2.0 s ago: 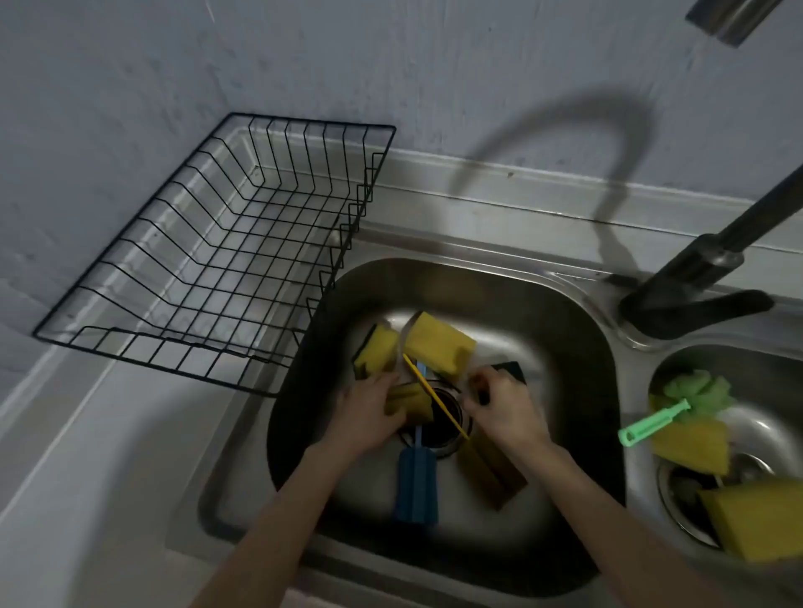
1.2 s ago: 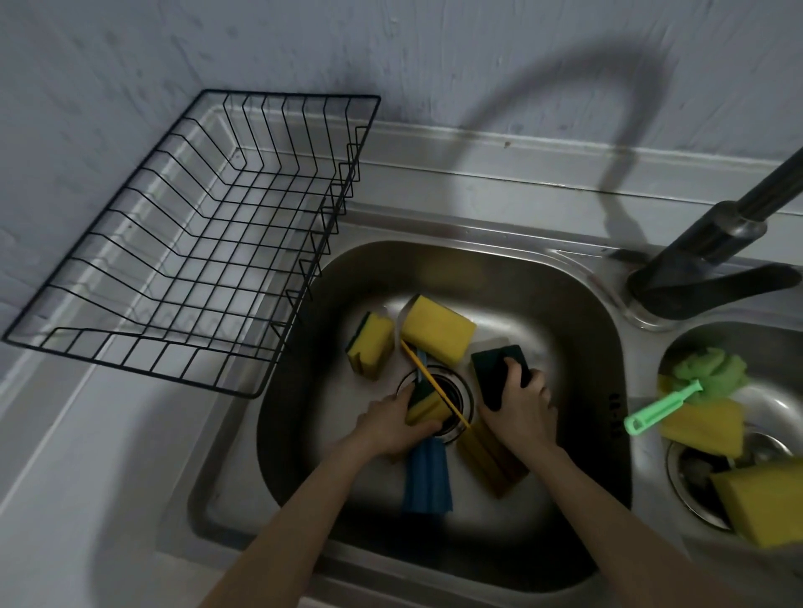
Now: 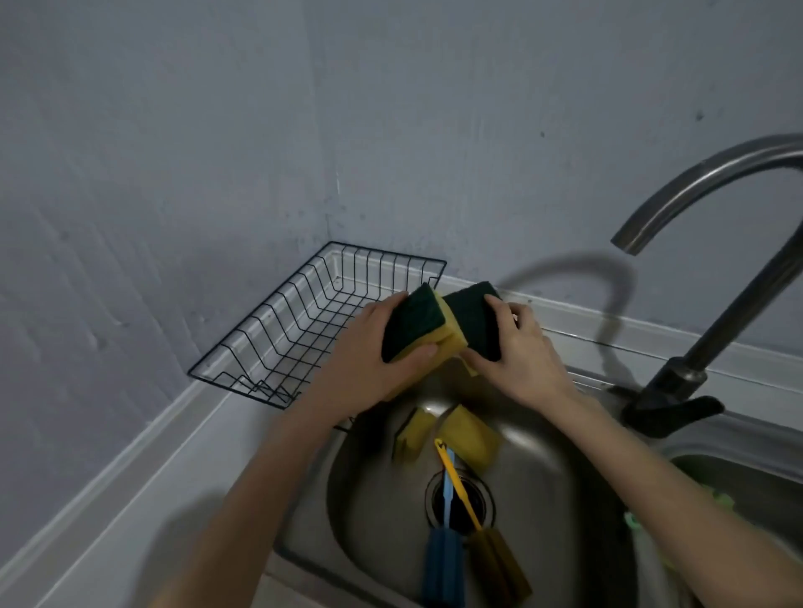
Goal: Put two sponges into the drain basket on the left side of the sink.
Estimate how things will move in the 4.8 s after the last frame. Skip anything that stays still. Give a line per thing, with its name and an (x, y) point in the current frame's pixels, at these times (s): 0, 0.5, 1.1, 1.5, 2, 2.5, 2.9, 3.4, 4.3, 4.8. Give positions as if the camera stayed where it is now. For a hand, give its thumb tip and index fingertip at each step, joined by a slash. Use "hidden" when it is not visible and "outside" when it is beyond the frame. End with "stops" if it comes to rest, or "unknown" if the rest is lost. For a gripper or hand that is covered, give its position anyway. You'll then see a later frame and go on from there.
yellow and green sponge: (422, 331) (305, 311) (299, 300) (293, 307) (308, 313) (329, 314) (341, 313) (337, 309) stops
yellow and green sponge: (474, 320) (393, 285) (356, 293) (353, 296) (344, 289) (352, 284) stops
left hand: (445, 352)/(411, 288) (313, 323)/(305, 279) (297, 311)/(299, 275) (290, 315)/(294, 283) (313, 326)/(311, 286) (331, 325)/(338, 287) (334, 323)/(341, 290) (318, 311)/(323, 287) (307, 307)/(311, 296) (319, 312)/(317, 287)
right hand: (458, 347)/(487, 291) (379, 303)/(395, 251) (344, 298)/(354, 267) (346, 296)/(346, 275) (323, 278)/(322, 261) (326, 328)/(322, 278) (337, 322)/(343, 286) stops

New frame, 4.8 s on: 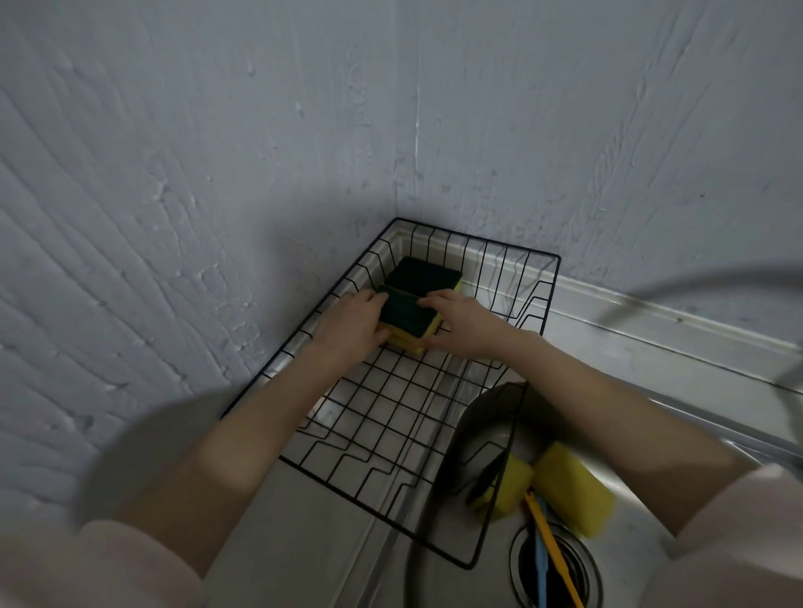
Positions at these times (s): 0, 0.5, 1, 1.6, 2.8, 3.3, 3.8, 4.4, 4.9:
yellow and green sponge: (572, 489) (572, 489) (572, 489) (566, 484) (577, 466) (667, 446) (660, 344) (435, 297) (388, 346)
yellow and green sponge: (501, 485) (501, 485) (501, 485) (516, 471) (533, 461) (594, 445) (581, 393) (346, 363) (303, 360)
left hand: (389, 325)/(385, 288) (456, 309)/(451, 272) (599, 445)/(592, 398) (550, 505)/(528, 449) (563, 503)/(525, 423) (645, 489)/(590, 415) (657, 401)/(573, 326) (328, 351)/(329, 293) (287, 344)/(282, 288)
right hand: (414, 339)/(414, 293) (492, 326)/(486, 265) (630, 449)/(621, 379) (596, 510)/(590, 458) (588, 504)/(610, 440) (664, 464)/(728, 398) (688, 326)/(734, 290) (410, 312)/(479, 235) (370, 364)/(383, 302)

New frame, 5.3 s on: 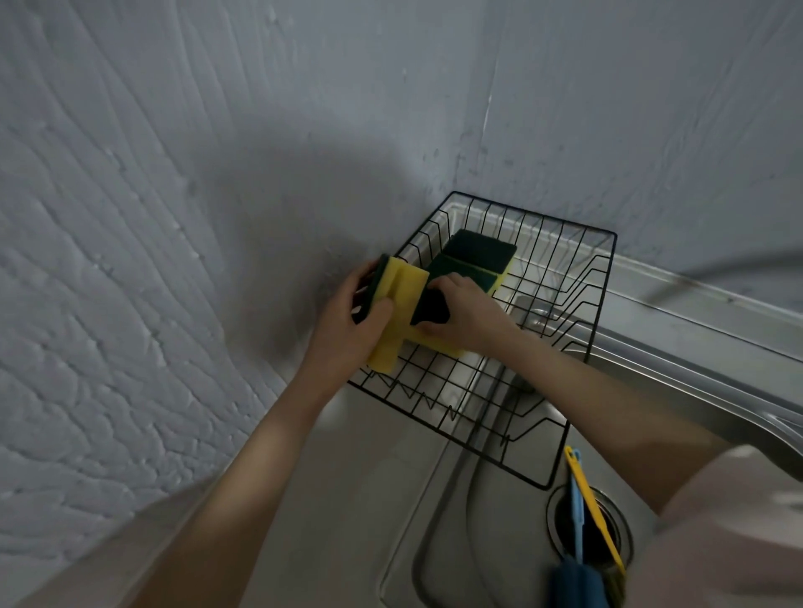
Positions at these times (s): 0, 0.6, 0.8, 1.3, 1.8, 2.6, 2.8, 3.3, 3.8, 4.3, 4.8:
yellow and green sponge: (393, 312) (391, 312) (393, 310) (432, 330) (439, 350) (420, 365) (421, 366) (415, 361) stops
left hand: (389, 292)/(384, 248) (388, 292)/(389, 252) (393, 291)/(393, 247) (445, 342)/(455, 288) (437, 356)/(456, 316) (402, 358)/(428, 332) (402, 361)/(428, 335) (440, 359)/(436, 302) (609, 488)/(585, 390) outside outside
right hand: (418, 323)/(426, 280) (416, 317)/(425, 282) (416, 319)/(423, 284) (445, 298)/(437, 302) (453, 335)/(445, 333) (427, 362)/(452, 342) (429, 360)/(446, 346) (465, 357)/(479, 314) (656, 473)/(660, 390) outside outside

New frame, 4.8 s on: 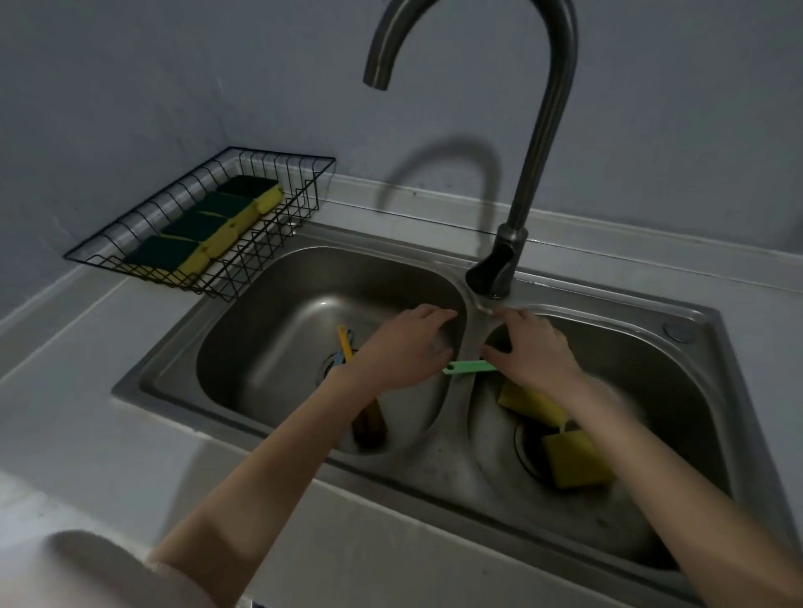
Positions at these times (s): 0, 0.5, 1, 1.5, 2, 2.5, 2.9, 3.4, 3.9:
yellow and green sponge: (578, 459) (578, 459) (581, 459) (596, 473) (604, 473) (627, 425) (592, 386) (462, 347) (303, 268)
yellow and green sponge: (532, 402) (532, 402) (549, 399) (542, 415) (540, 422) (562, 376) (521, 333) (395, 306) (253, 250)
left hand: (454, 350)/(459, 306) (539, 382)/(539, 364) (532, 413)/(536, 387) (530, 426)/(532, 382) (529, 444)/(521, 392) (571, 399)/(541, 347) (525, 355)/(496, 300) (389, 325)/(360, 272) (239, 266)/(213, 220)
right hand: (482, 345)/(495, 306) (551, 389)/(564, 363) (566, 443)/(558, 411) (570, 457)/(566, 422) (572, 451)/(579, 424) (596, 406)/(598, 386) (565, 366)/(562, 337) (447, 327)/(454, 292) (312, 253)/(333, 217)

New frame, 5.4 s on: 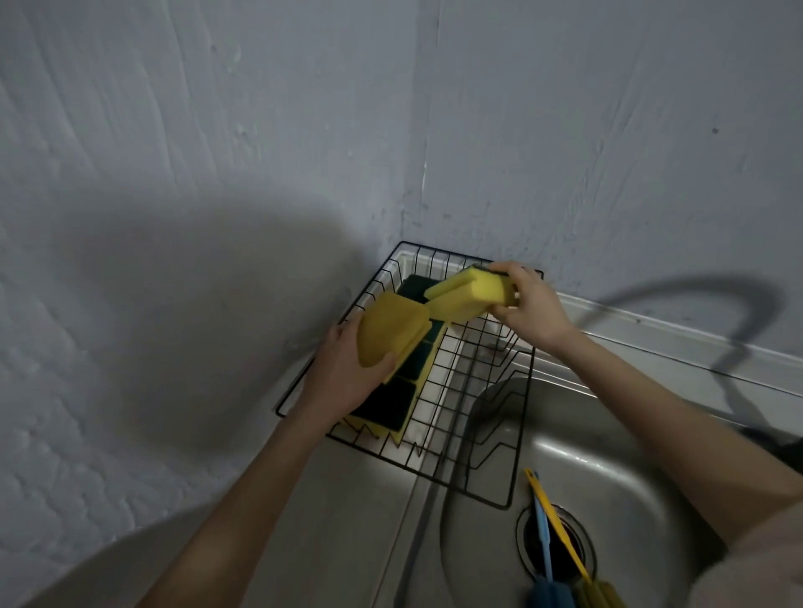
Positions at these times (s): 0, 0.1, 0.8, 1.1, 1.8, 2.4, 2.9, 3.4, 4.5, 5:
yellow and green sponge: (469, 293) (459, 282) (432, 277) (431, 279) (422, 281) (424, 282) (428, 282) (428, 275) stops
yellow and green sponge: (393, 331) (397, 326) (400, 319) (398, 319) (395, 324) (396, 323) (397, 320) (411, 317) (414, 304) (416, 307)
left hand: (398, 346)/(361, 301) (401, 343)/(365, 297) (404, 339)/(372, 286) (403, 339)/(371, 286) (400, 343)/(368, 293) (399, 342)/(368, 293) (397, 335)/(371, 290) (392, 294)/(393, 303) (394, 293)/(393, 284) (391, 297)/(392, 290)
right hand: (487, 305)/(485, 263) (478, 296)/(479, 258) (448, 297)/(450, 257) (436, 280)/(448, 258) (427, 296)/(444, 272) (431, 300)/(443, 274) (435, 296)/(448, 264) (439, 333)/(421, 279) (433, 301)/(434, 314) (429, 299)/(451, 287)

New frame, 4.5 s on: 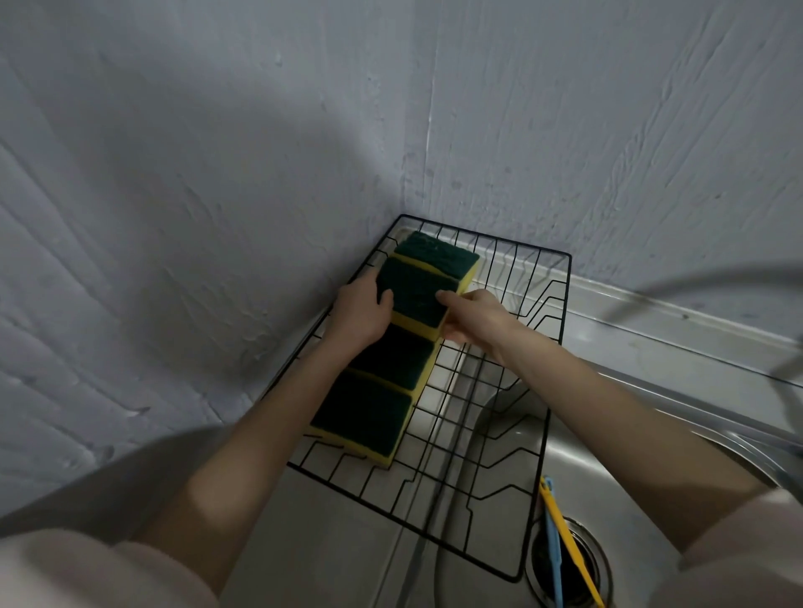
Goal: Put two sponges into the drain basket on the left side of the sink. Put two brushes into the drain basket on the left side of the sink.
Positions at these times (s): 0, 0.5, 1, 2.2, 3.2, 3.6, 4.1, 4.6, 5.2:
yellow and green sponge: (413, 296) (416, 298) (417, 297) (393, 287) stops
orange-handled sponge brush: (580, 562) (580, 562) (580, 562) (580, 562) (568, 576) (577, 550) (586, 459) (517, 309) (495, 265)
left hand: (388, 284)/(388, 270) (384, 287)/(387, 277) (389, 286)/(381, 270) (685, 545)/(664, 506) outside (632, 594)/(632, 579) (665, 526)/(643, 501) (569, 356)/(556, 334) (501, 263)/(507, 261)
right hand: (436, 292)/(437, 307) (432, 289)/(460, 273) (439, 286)/(456, 277) (694, 539)/(672, 495) outside outside/(638, 593) (680, 605)/(663, 519) (565, 450)/(573, 379) (498, 311)/(510, 271)

